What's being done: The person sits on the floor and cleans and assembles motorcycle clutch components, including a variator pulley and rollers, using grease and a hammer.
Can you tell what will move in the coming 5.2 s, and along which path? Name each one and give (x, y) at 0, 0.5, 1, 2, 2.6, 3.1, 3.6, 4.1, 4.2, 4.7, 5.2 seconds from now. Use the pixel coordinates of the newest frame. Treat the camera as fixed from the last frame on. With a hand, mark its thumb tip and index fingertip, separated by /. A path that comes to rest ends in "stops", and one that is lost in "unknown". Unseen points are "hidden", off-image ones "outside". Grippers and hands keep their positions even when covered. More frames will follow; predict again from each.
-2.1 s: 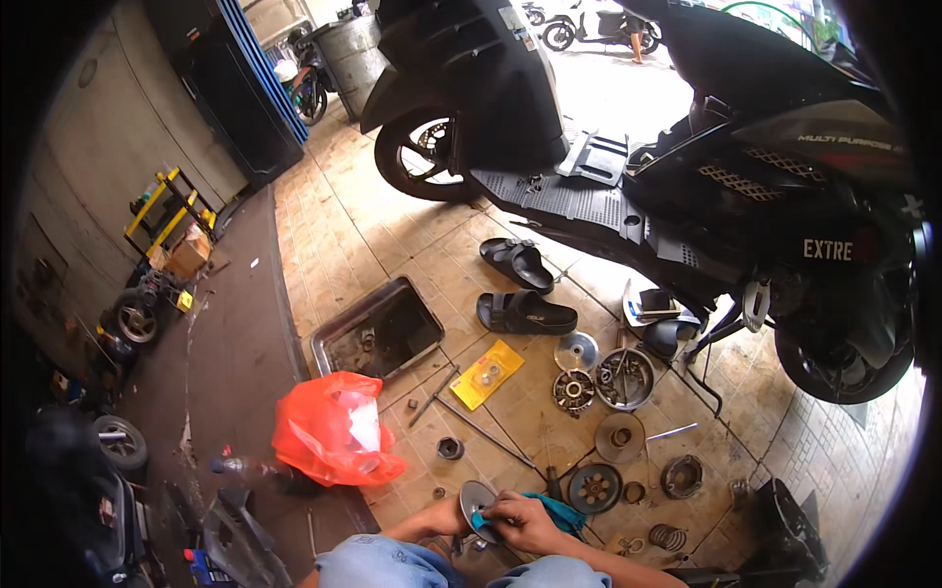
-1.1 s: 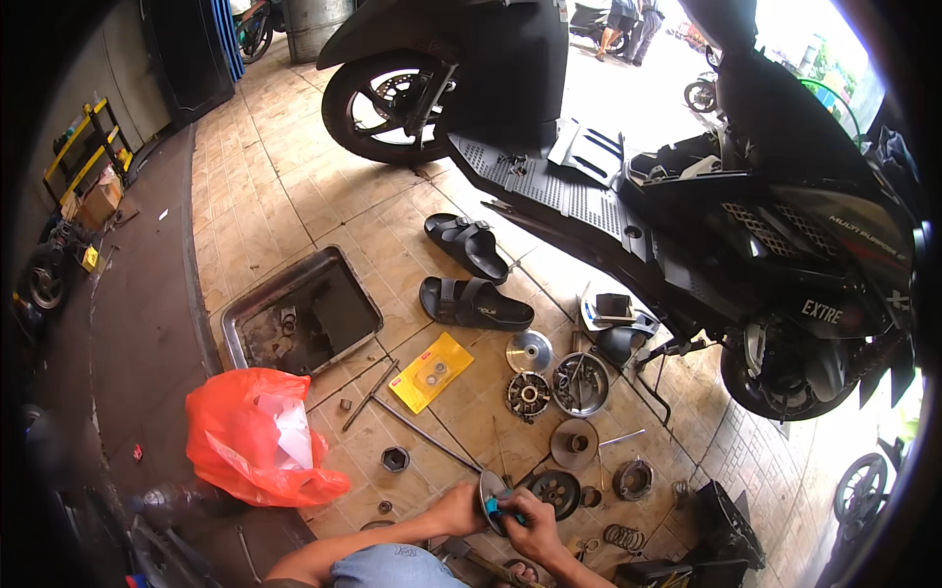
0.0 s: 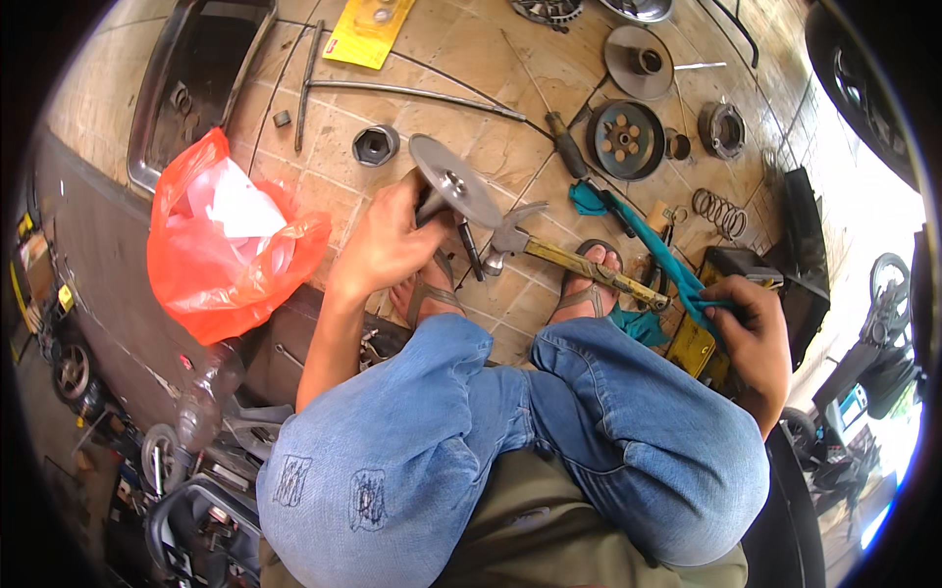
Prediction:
silver pulley half with hub: (452, 182) (466, 152) stops
teal rag: (655, 250) (629, 247) (634, 229) (691, 245) stops
yellow parts package: (369, 26) (369, 26) outside (585, 181) (572, 209) (571, 221) (549, 210) (541, 166) (508, 139) (420, 56) (420, 56)
small silver needle bearing: hidden hidden hidden hidden hidden hidden hidden hidden hidden (575, 143) (568, 188)
small clear plastic wrapper: hidden hidden hidden hidden hidden hidden hidden hidden hidden (582, 140) (580, 199)
left hand: (453, 214)/(447, 186) (468, 175)/(462, 168) (397, 30)/(357, 5) (569, 229)/(572, 220) (597, 284)/(592, 265) (554, 251)/(588, 229) (538, 234)/(573, 203) (535, 208)/(549, 193) (510, 174)/(525, 163) (559, 146)/(541, 117) (546, 183)/(560, 190)
right hand: (712, 318)/(704, 300) (693, 317)/(685, 302) (670, 231)/(668, 205) (619, 220)/(628, 181) (617, 258)/(615, 248) (636, 253)/(639, 262) (627, 197)/(629, 183) (575, 165)/(571, 141) (561, 155)/(559, 143) (593, 137)/(589, 135) (588, 200)/(589, 199)

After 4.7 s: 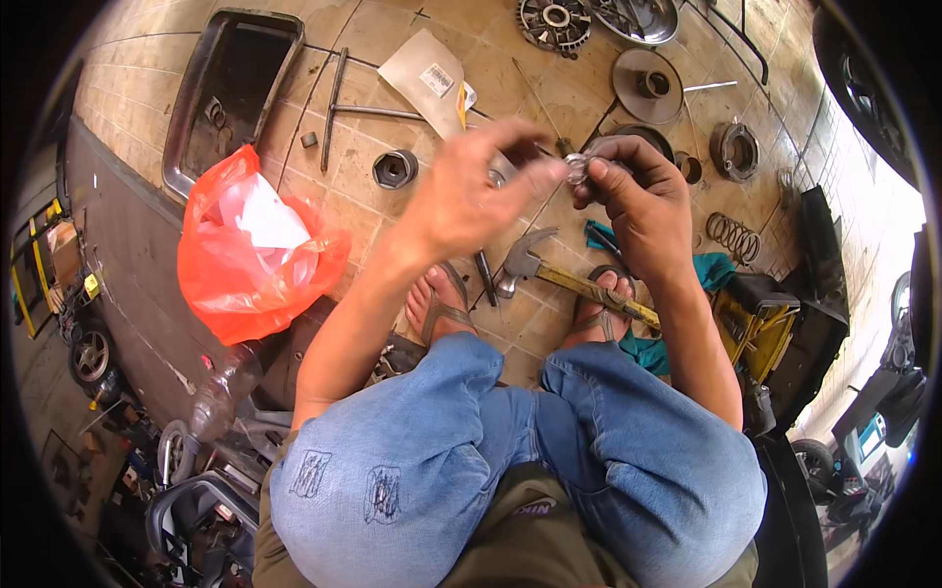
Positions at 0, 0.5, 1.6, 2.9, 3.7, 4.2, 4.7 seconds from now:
small silver needle bearing: (575, 168) (565, 212) (545, 225) (538, 241) (530, 241) (512, 250) (542, 240)
small clear plastic wrapper: (581, 165) (576, 221) (579, 217) hidden hidden hidden (611, 243)
left hand: (558, 171)/(543, 142) (544, 207)/(559, 214) (549, 235)/(572, 212) (541, 259)/(540, 229) (531, 255)/(526, 231) (515, 263)/(507, 242) (527, 278)/(521, 259)
right hand: (592, 161)/(590, 159) (583, 223)/(585, 222) (602, 206)/(613, 211) (558, 260)/(550, 247) (553, 258)/(542, 242) (538, 273)/(525, 253) (537, 326)/(551, 311)

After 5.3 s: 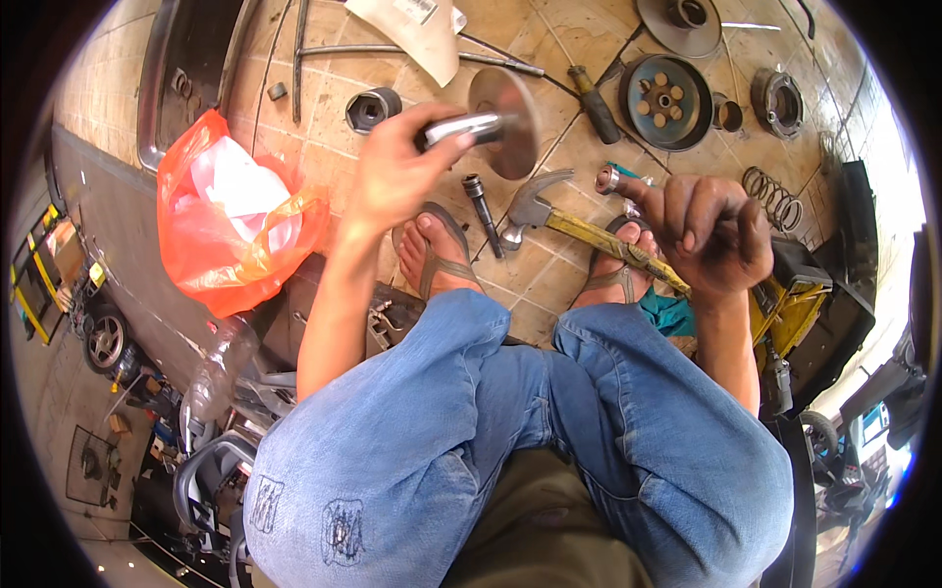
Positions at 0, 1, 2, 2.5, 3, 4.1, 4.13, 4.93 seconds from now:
silver pulley half with hub: (497, 125) (531, 223) (536, 245) (536, 250) (506, 232) (501, 210) (505, 209) (553, 185)
small silver needle bearing: (606, 179) (524, 233) hidden hidden hidden hidden hidden hidden
long dark socket driver: hidden (644, 215) (644, 215) (644, 215) (644, 215) (593, 289) (580, 289) (608, 172)
left hand: (469, 145)/(467, 119) (516, 246)/(522, 192) (521, 270)/(532, 228) (526, 281)/(534, 230) (508, 266)/(512, 211) (507, 249)/(504, 195) (510, 249)/(508, 195) (539, 221)/(524, 162)
right hand: (766, 194)/(702, 248) (567, 365)/(570, 343) (537, 388)/(552, 343) (534, 377)/(544, 353) (546, 358)/(551, 337) (615, 334)/(655, 275) (600, 332)/(637, 277) (612, 175)/(606, 156)

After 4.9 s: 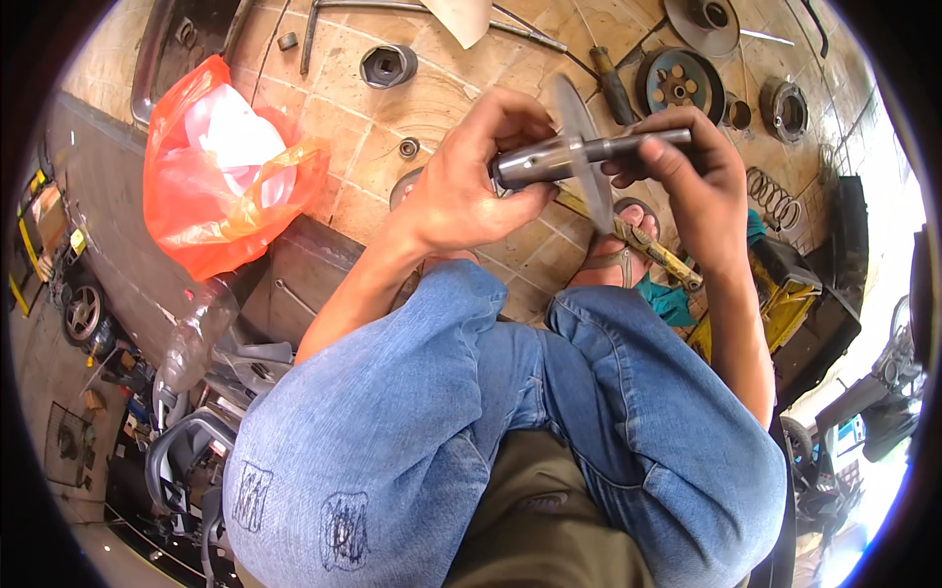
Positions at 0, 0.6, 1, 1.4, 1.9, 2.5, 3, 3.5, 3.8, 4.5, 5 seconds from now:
silver pulley half with hub: (577, 153) (612, 163) (499, 157) (453, 133) (472, 111) (471, 131) (479, 129) (478, 125) (466, 136) (579, 200) (579, 217)
long dark socket driver: (636, 144) (569, 152) (521, 161) (474, 135) (514, 111) (509, 129) (516, 127) (510, 120) (510, 122) hidden hidden
claw hammer with yellow handle: (626, 232) (598, 215) (581, 204) (566, 195) (757, 181) (667, 145) (759, 157) (766, 150) (662, 128) hidden hidden
left hand: (558, 188)/(549, 127) (631, 205)/(624, 157) (513, 211)/(512, 139) (487, 172)/(468, 102) (505, 145)/(480, 78) (515, 153)/(491, 90) (512, 151)/(495, 101) (516, 154)/(501, 103) (492, 163)/(475, 107) (577, 214)/(581, 172) (576, 233)/(593, 198)
right hand: (637, 148)/(631, 131) (637, 146)/(586, 140) (550, 179)/(553, 143) (584, 217)/(590, 192) (735, 257)/(749, 201) (678, 228)/(665, 193) (715, 245)/(735, 188) (712, 220)/(719, 169) (650, 183)/(660, 138) (598, 183)/(579, 154) (572, 216)/(572, 162)

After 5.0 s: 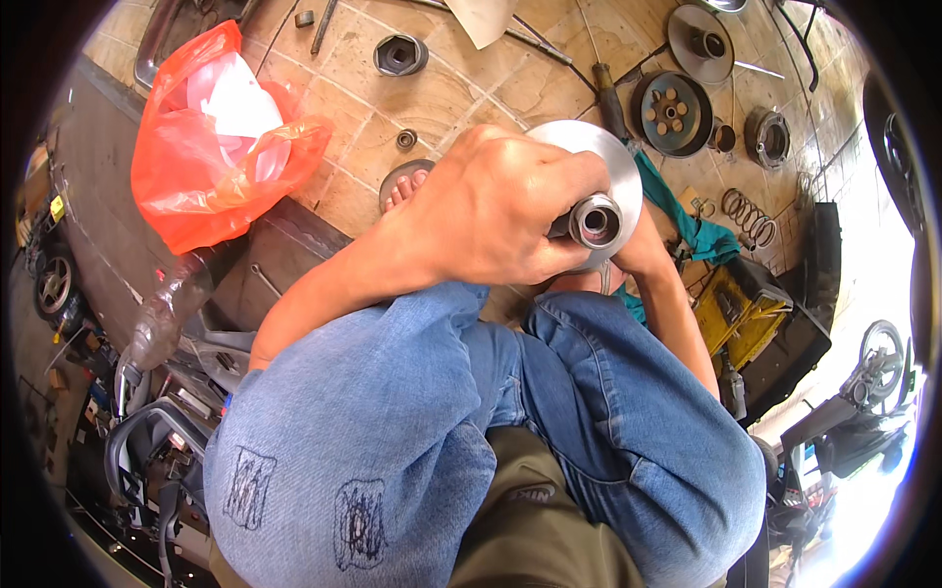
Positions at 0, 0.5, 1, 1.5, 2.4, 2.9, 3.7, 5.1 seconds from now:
silver pulley half with hub: (595, 198) (464, 96) (499, 168) (491, 167) (527, 115) stops
long dark socket driver: hidden (649, 209) (763, 366) (662, 201) (742, 355) hidden hidden hidden
thin metal snap ring: hidden hidden hidden hidden hidden (411, 135) (411, 138) (562, 186)
left hand: (576, 226)/(597, 193) (395, 106)/(442, 58) (460, 215)/(467, 130) (471, 225)/(481, 143) (528, 134)/(530, 92) (419, 146)/(408, 127) (407, 144)/(405, 127) (547, 196)/(544, 196)
right hand: (564, 217)/(568, 167) (652, 237)/(641, 212) (758, 366)/(757, 363) (669, 229)/(671, 220) (737, 353)/(744, 349) (757, 283)/(767, 268) (628, 203)/(623, 185) (592, 190)/(573, 197)

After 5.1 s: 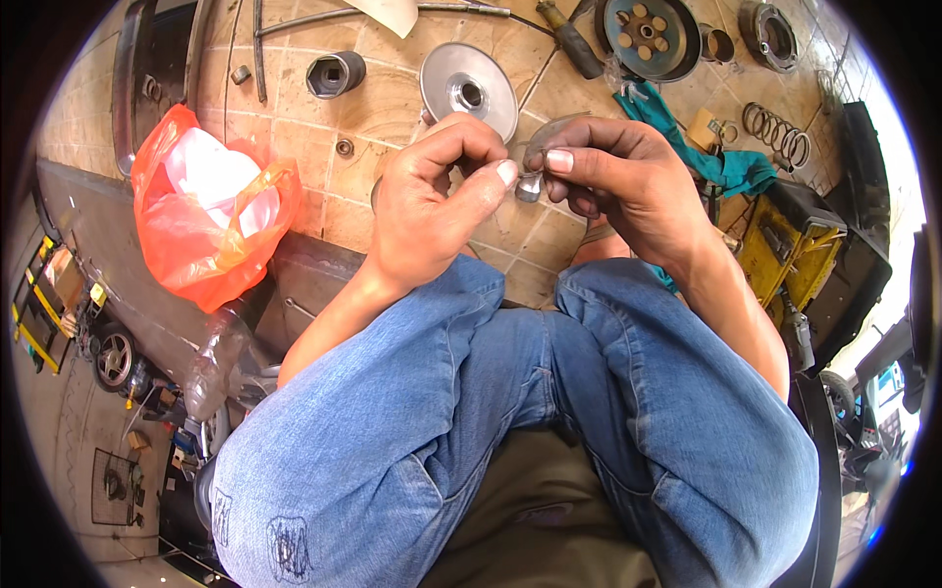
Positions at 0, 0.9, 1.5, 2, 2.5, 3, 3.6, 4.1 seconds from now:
thin metal snap ring: (518, 159) (497, 140) (448, 106) (458, 101) (551, 142) (593, 191) (592, 207) (588, 208)
yellow-handled circlip pliers: hidden hidden hidden hidden (897, 232) (766, 180) (759, 215) (744, 212)
left hand: (505, 175)/(502, 176) (488, 158)/(484, 159) (429, 120)/(439, 116) (425, 111)/(434, 106) (521, 145)/(519, 158) (570, 192)/(570, 202) (578, 194)/(583, 205) (573, 195)/(585, 201)
right hand: (550, 153)/(538, 166) (600, 114)/(596, 87) (715, 217)/(719, 213) (791, 236)/(820, 238) unknown

